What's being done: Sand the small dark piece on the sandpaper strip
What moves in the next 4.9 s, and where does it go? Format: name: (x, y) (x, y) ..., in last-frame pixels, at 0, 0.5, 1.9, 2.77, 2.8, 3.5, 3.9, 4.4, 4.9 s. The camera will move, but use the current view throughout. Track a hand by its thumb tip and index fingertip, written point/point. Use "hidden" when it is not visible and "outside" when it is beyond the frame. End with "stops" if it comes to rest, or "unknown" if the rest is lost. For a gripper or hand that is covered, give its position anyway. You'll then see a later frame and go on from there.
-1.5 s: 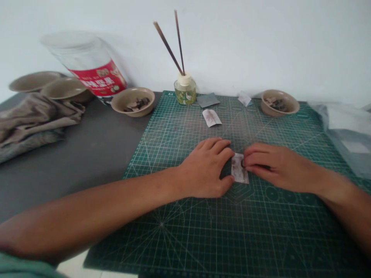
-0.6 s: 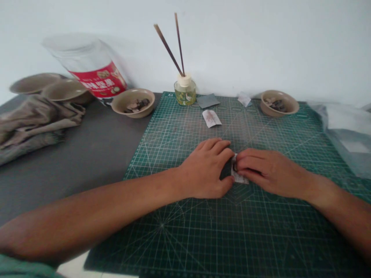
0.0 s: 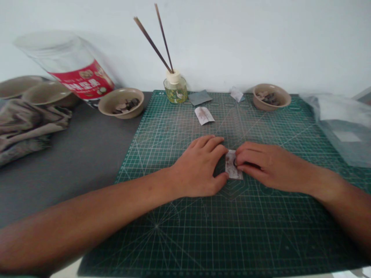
small dark piece: (235, 162) (229, 164) (235, 158) (230, 156) (232, 156) (227, 166) (227, 168) (232, 156) (236, 158)
right hand: (236, 167)/(235, 172) (237, 166)/(232, 169) (241, 161)/(236, 165) (237, 163)/(232, 165) (238, 161)/(233, 162) (234, 168)/(229, 170) (234, 170)/(229, 173) (238, 162)/(234, 164) (239, 162)/(236, 165)

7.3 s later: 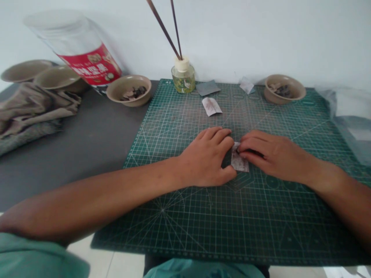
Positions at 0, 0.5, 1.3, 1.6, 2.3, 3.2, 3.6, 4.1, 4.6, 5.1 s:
small dark piece: (238, 150) (238, 158) (237, 160) (241, 148) (233, 151) (241, 147) (238, 148) (243, 149) (237, 157) (234, 156)
right hand: (243, 156)/(238, 158) (242, 161)/(238, 165) (243, 163)/(237, 166) (244, 152)/(239, 153) (241, 157)/(234, 160) (247, 155)/(241, 157) (246, 152)/(239, 155) (244, 154)/(241, 157) (243, 159)/(238, 163) (242, 161)/(237, 163)

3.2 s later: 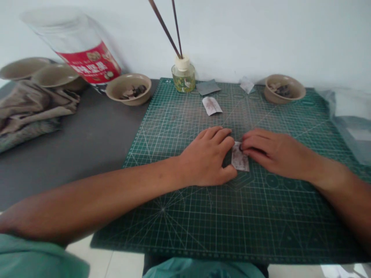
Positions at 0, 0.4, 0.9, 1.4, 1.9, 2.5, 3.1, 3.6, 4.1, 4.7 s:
small dark piece: (241, 148) (238, 148) (243, 149) (238, 157) (235, 156) (243, 151) (238, 158) (241, 148) (243, 156) (240, 148)
right hand: (247, 155)/(241, 157) (246, 152)/(240, 155) (245, 154)/(242, 157) (244, 159)/(239, 163) (243, 161)/(238, 163) (248, 156)/(243, 160) (245, 160)/(241, 164) (247, 154)/(242, 158) (246, 159)/(242, 164) (246, 154)/(241, 155)

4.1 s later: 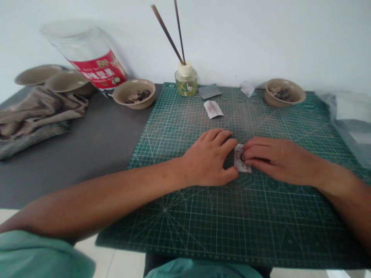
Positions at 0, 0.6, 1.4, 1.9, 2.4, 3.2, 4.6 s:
small dark piece: (243, 157) (240, 149) (234, 158) (238, 148) (244, 145) (245, 148) (241, 162)
right hand: (245, 160)/(242, 165) (246, 155)/(241, 156) (242, 162)/(236, 165) (245, 154)/(240, 156) (246, 151)/(245, 154) (247, 154)/(245, 157) (245, 165)/(244, 168)

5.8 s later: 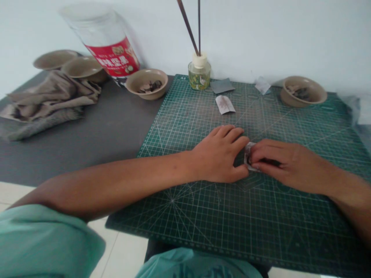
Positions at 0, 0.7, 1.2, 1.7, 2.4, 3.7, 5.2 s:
small dark piece: (249, 160) (253, 163) (248, 146) (254, 145) (253, 142) (249, 149) (255, 153)
right hand: (254, 160)/(253, 165) (255, 163)/(256, 169) (256, 151)/(252, 155) (256, 152)/(254, 156) (259, 149)/(255, 151) (253, 152)/(252, 154) (257, 159)/(255, 161)

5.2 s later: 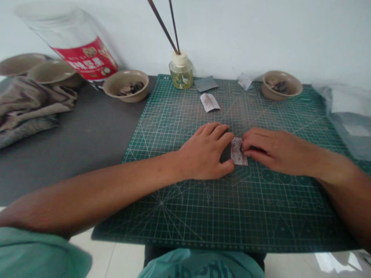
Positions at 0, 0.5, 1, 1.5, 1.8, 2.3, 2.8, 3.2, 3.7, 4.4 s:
small dark piece: (242, 148) (235, 157) (232, 150) (237, 139) (235, 148) (244, 139) (242, 149) (241, 152) (235, 150) (241, 155)
right hand: (244, 154)/(243, 156) (240, 159)/(238, 163) (239, 153)/(235, 156) (242, 146)/(238, 148) (242, 151)/(240, 155) (246, 145)/(247, 147) (244, 153)/(242, 156) (243, 155)/(242, 159) (242, 154)/(238, 159) (244, 157)/(242, 162)

